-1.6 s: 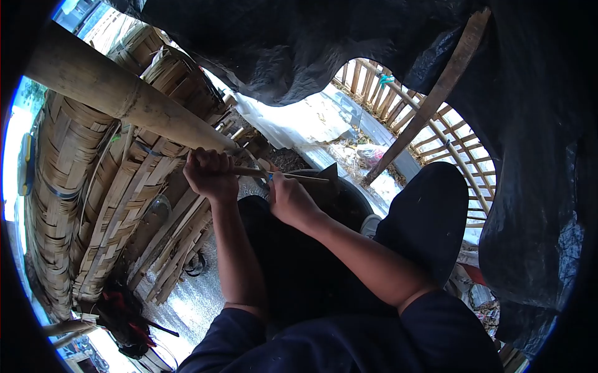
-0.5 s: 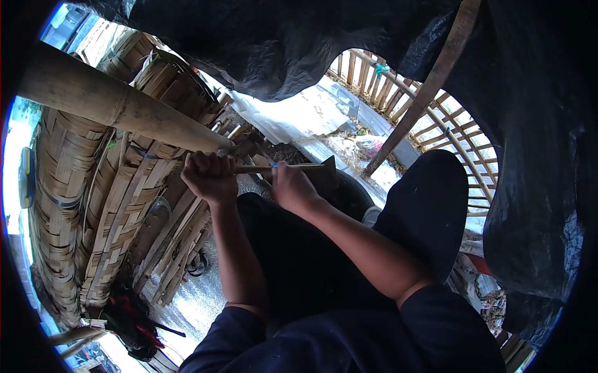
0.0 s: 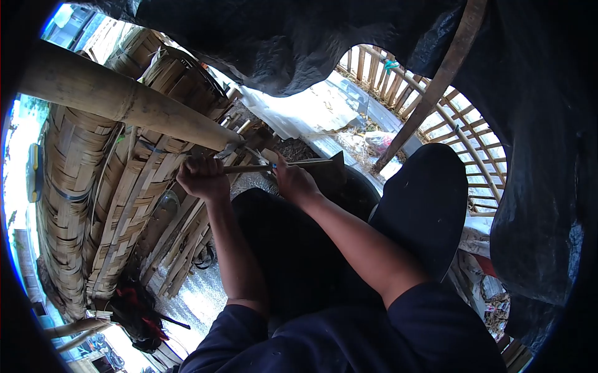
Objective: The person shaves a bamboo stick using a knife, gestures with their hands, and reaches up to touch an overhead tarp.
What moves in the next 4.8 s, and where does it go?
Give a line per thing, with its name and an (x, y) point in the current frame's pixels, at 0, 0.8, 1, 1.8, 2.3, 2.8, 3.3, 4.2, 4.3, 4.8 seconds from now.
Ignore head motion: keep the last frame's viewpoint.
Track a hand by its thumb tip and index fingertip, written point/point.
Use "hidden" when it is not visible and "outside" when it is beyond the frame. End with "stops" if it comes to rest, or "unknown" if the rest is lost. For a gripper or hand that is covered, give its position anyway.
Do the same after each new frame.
flat bamboo stick: (263, 168) (261, 165) (259, 164) (257, 162) stops
knife with blue handle: (266, 162) (295, 162) (269, 161) (264, 160) (294, 162) (311, 161) (279, 159) (292, 165) (327, 165) (327, 163)
left hand: (181, 163)/(194, 174) (183, 156)/(196, 169) (181, 156)/(195, 167) (183, 153)/(195, 166) (181, 154)/(194, 166) (179, 154)/(192, 166) (181, 151)/(195, 163) stops
right hand: (280, 171)/(284, 172) (295, 174)/(295, 173) (282, 174)/(285, 171) (272, 174)/(277, 173) (296, 170)/(297, 170) (308, 170)/(310, 170) (282, 167)/(286, 164) (290, 173)/(295, 171) (317, 170)/(323, 171) (326, 173)/(329, 172)

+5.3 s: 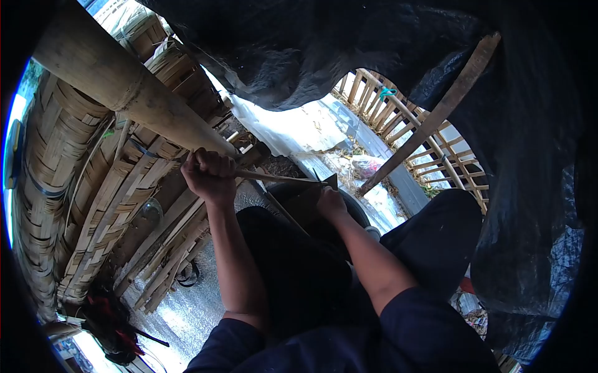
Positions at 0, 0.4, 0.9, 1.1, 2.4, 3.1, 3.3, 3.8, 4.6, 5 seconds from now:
flat bamboo stick: (263, 176) (262, 176) (261, 176) (266, 174) (292, 153) (291, 156) (290, 157) (301, 143) (290, 166) (306, 191)
knife with blue handle: (321, 183) (317, 176) (310, 164) (306, 157) (317, 151) (315, 153) (316, 154) (325, 146) (321, 163) (334, 146)
left hand: (189, 154)/(202, 170) (186, 152)/(202, 168) (191, 151)/(208, 167) (206, 146)/(225, 155) (234, 205)/(208, 188) (300, 248)/(274, 221) (296, 235)/(272, 215) (330, 312)/(244, 232) (262, 168)/(257, 127) (290, 196)/(278, 171)
right hand: (316, 190)/(320, 191) (323, 195)/(328, 196) (327, 195)/(333, 196) (297, 174)/(303, 171) (306, 170)/(320, 168) (306, 169)/(319, 169) (305, 170)/(319, 169) (312, 164)/(326, 165) (309, 182)/(325, 180) (323, 168)/(336, 166)

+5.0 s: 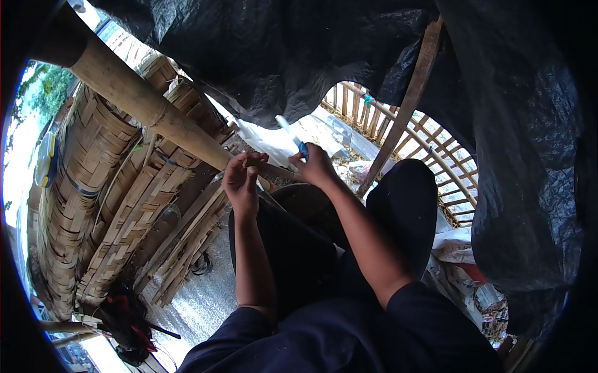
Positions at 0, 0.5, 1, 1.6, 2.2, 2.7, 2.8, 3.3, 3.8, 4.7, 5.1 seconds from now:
knife with blue handle: (297, 141) (322, 150) (297, 166) (295, 161) (262, 177) (291, 179) (287, 178) (266, 176) (258, 175) (251, 174) (249, 172)
left hand: (255, 167)/(248, 154) (253, 167)/(269, 167) (224, 170)/(242, 156) (229, 171)/(241, 182) (224, 171)/(236, 182) (216, 176)/(229, 185) (214, 175)/(227, 184) (213, 168)/(224, 177) (210, 170)/(221, 177) (208, 171)/(223, 179) (212, 171)/(227, 178)
right hand: (290, 157)/(302, 156) (322, 158)/(320, 169) (302, 164)/(299, 178) (295, 162)/(296, 173) (266, 178)/(274, 198) (290, 177)/(296, 195) (284, 176)/(290, 196) (269, 175)/(277, 195) (266, 176)/(274, 191) (257, 178)/(266, 195) (258, 177)/(267, 194)

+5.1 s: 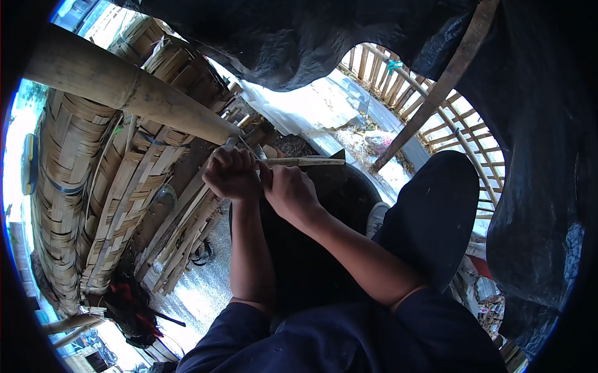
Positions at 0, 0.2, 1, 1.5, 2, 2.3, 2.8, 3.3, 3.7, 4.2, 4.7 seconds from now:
knife with blue handle: (255, 157) (279, 161) (270, 159) (276, 158) (266, 158) (261, 162) (268, 157) (299, 161) hidden hidden hidden
left hand: (203, 162)/(226, 170) (200, 169)/(224, 175) (201, 161)/(220, 168) (205, 162)/(223, 171) (201, 159)/(219, 167) (199, 160)/(213, 167) (206, 155)/(223, 163) (199, 155)/(215, 162) (199, 155)/(214, 164) (205, 159)/(221, 170) (200, 158)/(214, 168)
right hand: (268, 164)/(279, 185) (288, 164)/(296, 184) (278, 161)/(288, 182) (280, 162)/(289, 182) (277, 162)/(286, 187) (267, 165)/(278, 183) (274, 161)/(288, 184) (301, 157)/(308, 177) (294, 154)/(303, 178) (280, 155)/(292, 180) (283, 159)/(294, 182)

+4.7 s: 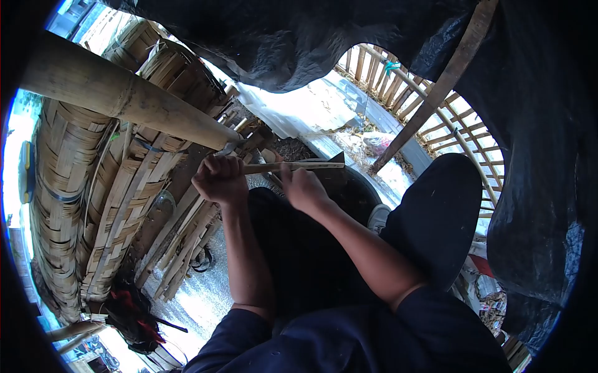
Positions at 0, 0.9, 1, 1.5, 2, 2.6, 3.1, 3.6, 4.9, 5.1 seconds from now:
knife with blue handle: hidden hidden (312, 163) (275, 161) (291, 160) (288, 159) (278, 159) (291, 162) (269, 161) (279, 164)
left hand: (198, 166)/(213, 176) (203, 162)/(216, 172) (196, 165)/(211, 174) (196, 162)/(210, 171) (197, 161)/(210, 169) (196, 160)/(210, 170) (197, 160)/(210, 169) (194, 159)/(206, 167) (195, 157)/(209, 164) (191, 161)/(204, 169)
right hand: (283, 165)/(294, 188) (299, 163)/(307, 183) (312, 162)/(316, 183) (282, 163)/(292, 183) (291, 160)/(300, 180) (295, 157)/(304, 179) (281, 162)/(290, 181) (293, 164)/(298, 180) (282, 164)/(292, 181) (283, 166)/(293, 184)

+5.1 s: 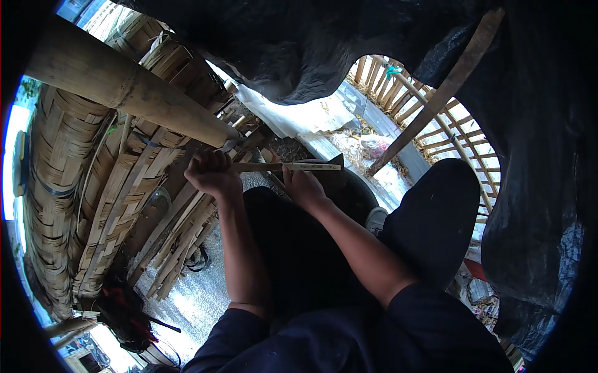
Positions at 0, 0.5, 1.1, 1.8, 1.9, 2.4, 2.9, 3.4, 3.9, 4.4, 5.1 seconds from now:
knife with blue handle: (281, 164) (280, 163) (278, 162) (288, 163) (316, 165) (294, 162) (336, 172) (323, 165) (283, 161) (309, 165) (297, 161)
right hand: (285, 166)/(294, 185) (290, 166)/(298, 183) (285, 162)/(294, 179) (297, 168)/(301, 175) (315, 166)/(319, 178) (304, 164)/(308, 172) (333, 176)/(336, 183) (319, 172)/(325, 174) (288, 168)/(294, 175) (304, 169)/(312, 177) (298, 160)/(306, 179)

